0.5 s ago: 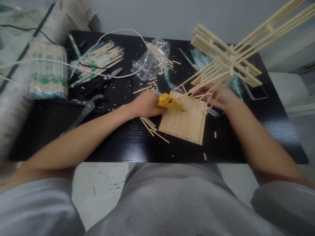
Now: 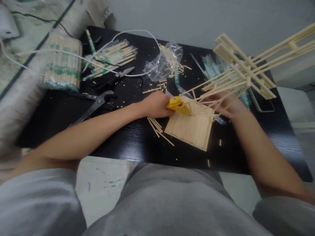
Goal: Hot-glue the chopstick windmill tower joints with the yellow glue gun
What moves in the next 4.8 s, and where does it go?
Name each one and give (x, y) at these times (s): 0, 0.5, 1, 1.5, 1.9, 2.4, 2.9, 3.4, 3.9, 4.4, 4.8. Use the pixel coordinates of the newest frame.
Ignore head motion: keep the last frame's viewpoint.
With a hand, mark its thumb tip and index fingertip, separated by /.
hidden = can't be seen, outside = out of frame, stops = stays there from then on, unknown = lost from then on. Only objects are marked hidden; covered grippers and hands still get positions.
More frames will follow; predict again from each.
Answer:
yellow hot glue gun: (178, 106) (173, 107) (172, 106) (169, 105) (170, 105) (169, 105) (169, 105) (169, 105) (175, 106) (170, 105) (170, 106)
chopstick windmill model with square base: (219, 92) (205, 99) (197, 99) (193, 99) (192, 99) (193, 98) (192, 97) (202, 92) (213, 92) (203, 93) (203, 93)
left hand: (171, 111)/(170, 109) (167, 111)/(165, 111) (167, 110)/(163, 110) (166, 110)/(163, 110) (166, 110)/(162, 110) (166, 109)/(164, 110) (167, 108)/(163, 110) (169, 110)/(163, 109) (168, 111)/(167, 109) (168, 110)/(164, 110) (168, 110)/(165, 110)
right hand: (206, 90)/(207, 91) (201, 92)/(205, 94) (199, 90)/(197, 91) (202, 87)/(197, 90) (201, 87)/(196, 90) (200, 88)/(198, 91) (198, 86)/(196, 89) (202, 86)/(201, 89) (205, 92)/(204, 93) (201, 88)/(202, 90) (201, 88)/(202, 90)

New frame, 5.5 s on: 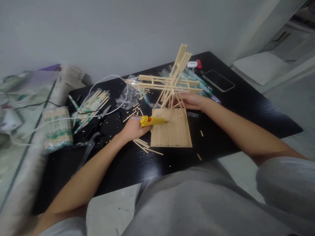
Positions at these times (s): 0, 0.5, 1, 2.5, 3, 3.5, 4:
chopstick windmill model with square base: (172, 100) (172, 100) (173, 99) (175, 98) (175, 97) stops

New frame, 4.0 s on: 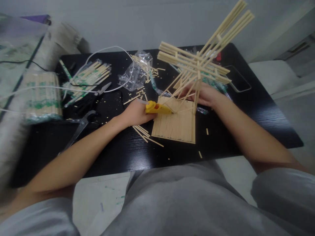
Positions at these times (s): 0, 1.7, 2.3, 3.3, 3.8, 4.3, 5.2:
chopstick windmill model with square base: (188, 85) (181, 97) (174, 97) (173, 97) (173, 96) (172, 95) (177, 96)
right hand: (179, 84)/(180, 86) (178, 89)/(178, 91) (176, 85)/(177, 90) (176, 85)/(176, 89) stops

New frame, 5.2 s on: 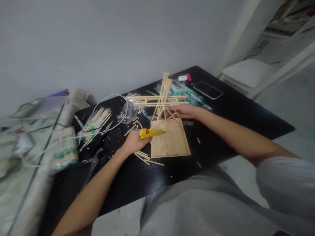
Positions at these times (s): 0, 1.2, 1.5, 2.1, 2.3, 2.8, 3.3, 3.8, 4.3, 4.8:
chopstick windmill model with square base: (166, 117) (162, 117) (162, 117) (162, 117) (162, 117) (164, 115) (167, 113) (168, 111) (170, 109) (171, 107)
right hand: (163, 108)/(161, 112) (162, 108)/(161, 112) (162, 108)/(161, 112) (162, 108)/(162, 112) (163, 108)/(162, 111) (163, 108)/(162, 111) (165, 108)/(163, 110) (162, 108)/(166, 109) stops

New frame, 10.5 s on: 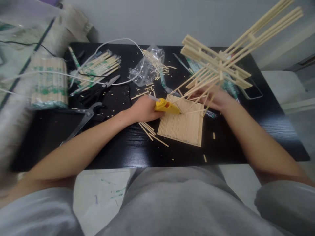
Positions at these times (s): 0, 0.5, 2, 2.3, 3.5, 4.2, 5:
yellow hot glue gun: (166, 106) (165, 107) (165, 107) (165, 106) (159, 98) (157, 99) (156, 100)
chopstick windmill model with square base: (202, 87) (200, 89) (200, 88) (200, 86) (195, 85) (187, 93) (184, 94)
left hand: (159, 113)/(161, 110) (160, 113)/(159, 112) (160, 113)/(157, 112) (160, 112)/(158, 111) (155, 105)/(155, 103) (155, 104)/(153, 105) (155, 104)/(152, 106)
right hand: (192, 87)/(193, 88) (190, 87)/(194, 87) (190, 85)/(194, 89) (190, 86)/(192, 88) (192, 86)/(190, 88) (188, 85)/(189, 88) (188, 86)/(185, 88)

